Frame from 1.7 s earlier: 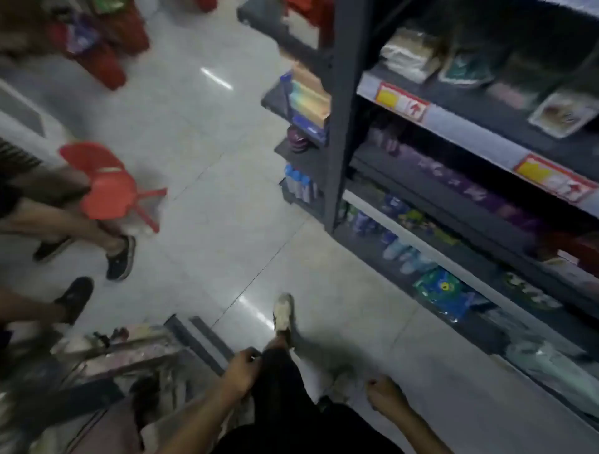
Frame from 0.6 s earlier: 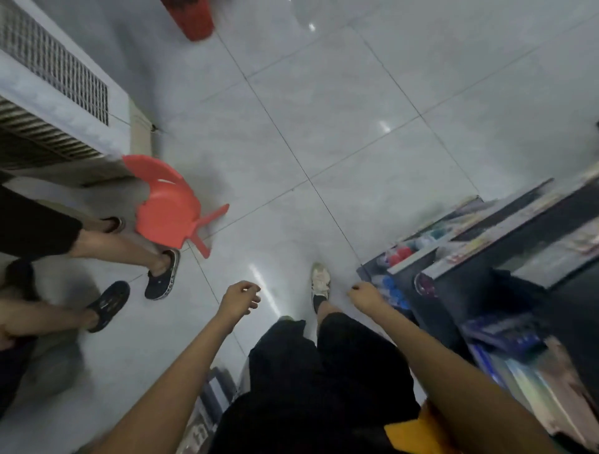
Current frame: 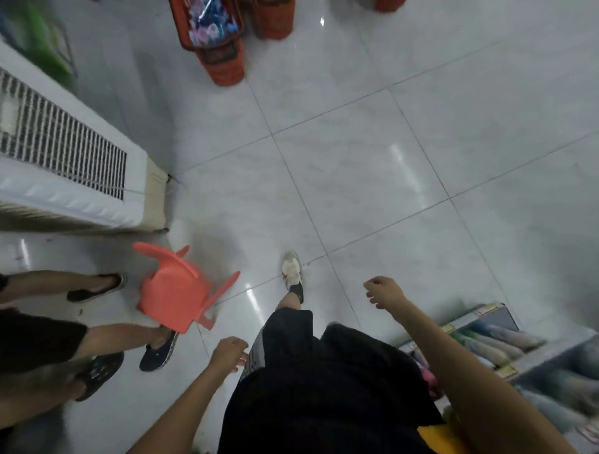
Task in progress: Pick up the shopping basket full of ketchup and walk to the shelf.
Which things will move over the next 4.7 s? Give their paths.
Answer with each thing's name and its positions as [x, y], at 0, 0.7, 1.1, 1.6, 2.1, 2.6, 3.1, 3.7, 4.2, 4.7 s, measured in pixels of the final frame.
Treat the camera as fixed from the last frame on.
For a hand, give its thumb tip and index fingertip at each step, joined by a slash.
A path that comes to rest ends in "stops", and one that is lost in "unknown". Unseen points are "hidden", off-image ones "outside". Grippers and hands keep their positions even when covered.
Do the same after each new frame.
red shopping basket: [388, 5] [388, 5] [388, 5] [388, 5] [388, 5] [388, 5] [389, 0] [380, 13] [374, 20] outside
left hand: [244, 349]/[246, 354] [284, 86]/[288, 91] [270, 44]/[272, 50] outside outside outside outside outside outside outside
right hand: [366, 287]/[367, 294] [388, 126]/[386, 131] outside outside outside outside outside outside outside outside

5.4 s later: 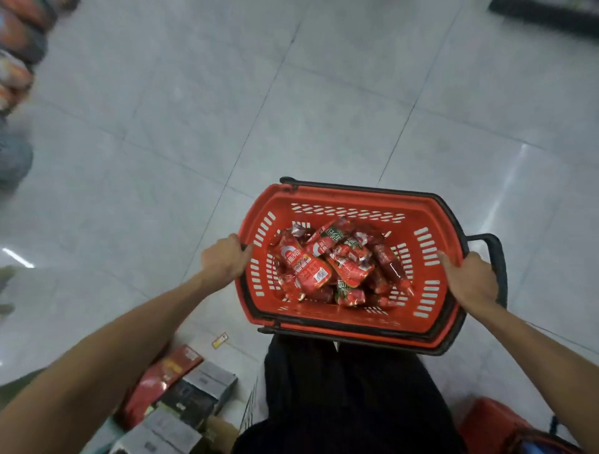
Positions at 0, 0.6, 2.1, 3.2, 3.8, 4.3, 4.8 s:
red shopping basket: [351, 268] [507, 143] outside outside outside outside outside
left hand: [259, 238]/[242, 249] [458, 50]/[427, 58] outside outside outside outside outside
right hand: [439, 248]/[457, 267] outside outside outside outside outside outside

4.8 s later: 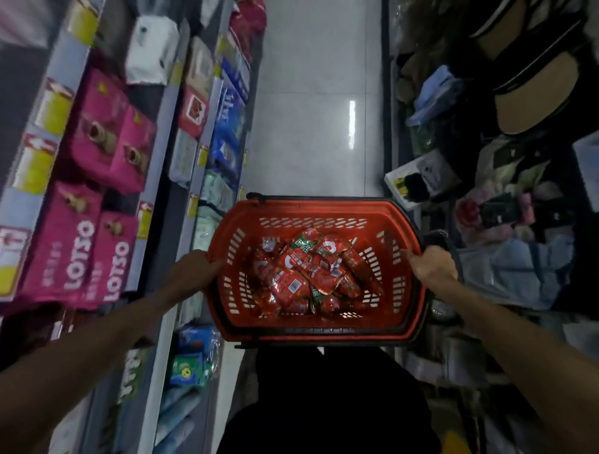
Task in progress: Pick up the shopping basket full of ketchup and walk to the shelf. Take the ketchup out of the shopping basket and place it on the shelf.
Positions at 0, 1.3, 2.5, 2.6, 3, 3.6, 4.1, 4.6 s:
red shopping basket: [316, 271] [320, 105] [324, 86] [325, 83] [327, 97] stops
red and green ketchup pouch: [282, 280] [282, 280] [282, 280] [282, 280] [303, 64] [304, 68] outside outside
red and green ketchup pouch: hidden hidden hidden hidden [324, 58] [324, 58] outside outside
left hand: [233, 259]/[218, 278] [274, 46]/[265, 65] [286, 45]/[279, 50] [288, 45]/[280, 48] [309, 60]/[298, 67] [311, 64]/[303, 73] outside outside
right hand: [399, 250]/[417, 264] [366, 33]/[378, 45] [359, 41]/[368, 40] [360, 37]/[369, 32] [325, 62]/[331, 57] [326, 56]/[326, 58] outside outside

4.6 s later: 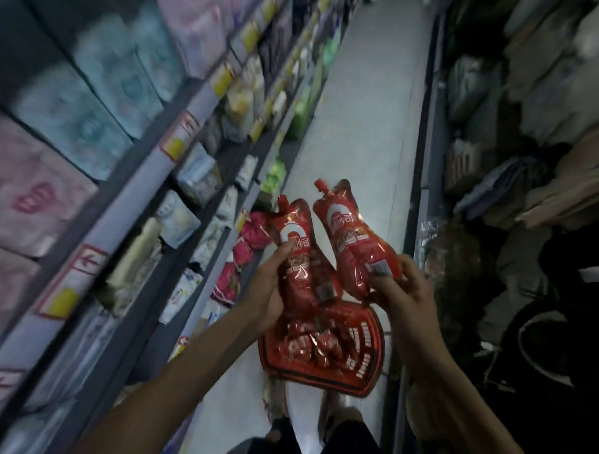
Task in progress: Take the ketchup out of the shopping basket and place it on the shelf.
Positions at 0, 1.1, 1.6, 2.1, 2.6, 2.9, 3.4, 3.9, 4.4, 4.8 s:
red and green ketchup pouch: [299, 257] outside hidden hidden hidden hidden hidden hidden hidden hidden
red and green ketchup pouch: [356, 243] [110, 379] hidden hidden hidden hidden hidden hidden hidden hidden
left hand: [300, 245]/[309, 243] outside unknown
right hand: [371, 268]/[372, 258] outside unknown

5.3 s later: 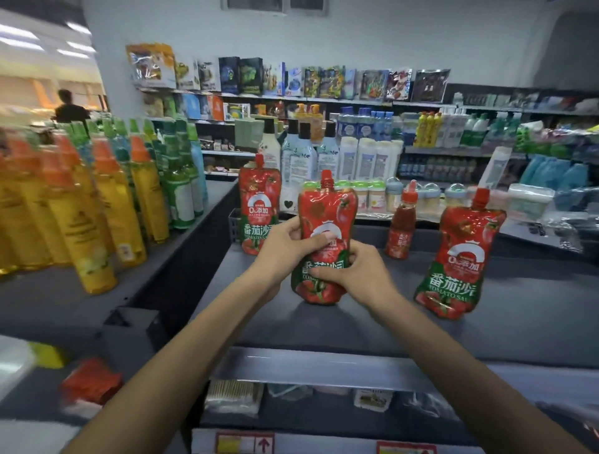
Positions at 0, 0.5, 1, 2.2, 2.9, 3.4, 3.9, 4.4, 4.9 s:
red and green ketchup pouch: [324, 243] [313, 215] [310, 213] [305, 211] stops
left hand: [333, 237]/[328, 226] [300, 265]/[287, 253] [306, 201]/[283, 188] [279, 243]/[234, 229] [275, 241]/[241, 231] [273, 241]/[242, 230] [276, 251]/[233, 237] [360, 279]/[352, 264] [465, 293]/[448, 262]
right hand: [312, 275]/[321, 254] [298, 239]/[311, 226] [302, 255]/[307, 232] [299, 252]/[311, 235] [298, 248]/[315, 231] [297, 247]/[315, 233] [305, 258]/[325, 237] [373, 299]/[374, 270] [454, 314]/[484, 280]

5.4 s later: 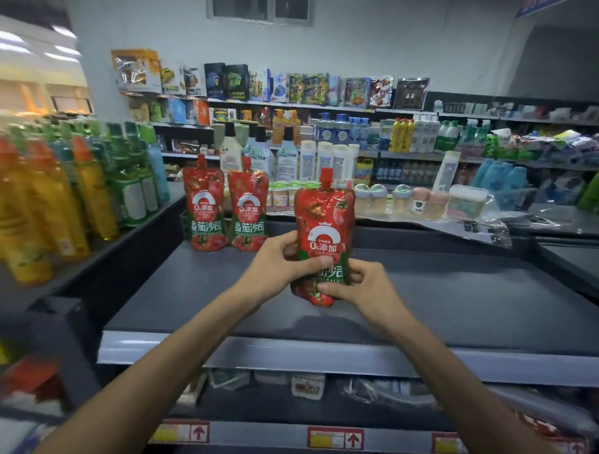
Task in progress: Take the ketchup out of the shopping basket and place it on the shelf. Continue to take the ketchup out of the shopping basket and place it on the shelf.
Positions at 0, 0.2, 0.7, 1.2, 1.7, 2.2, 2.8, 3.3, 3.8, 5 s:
red and green ketchup pouch: [323, 243] [263, 239] [185, 214] [188, 218] [181, 218] [184, 217] [195, 214] [193, 212] [164, 210] hidden
left hand: [327, 258]/[324, 242] [271, 223]/[269, 218] [191, 221]/[178, 207] [195, 238]/[179, 226] [200, 255]/[183, 238] [200, 259]/[184, 240] [192, 245]/[182, 235] [189, 242]/[177, 235] [190, 238]/[188, 237] outside
right hand: [321, 292]/[324, 271] [266, 287]/[269, 271] [184, 259]/[193, 240] [186, 257]/[196, 242] [171, 191]/[201, 177] [186, 183]/[199, 185] [196, 258]/[214, 246] [195, 254]/[215, 247] [238, 269]/[249, 251] outside

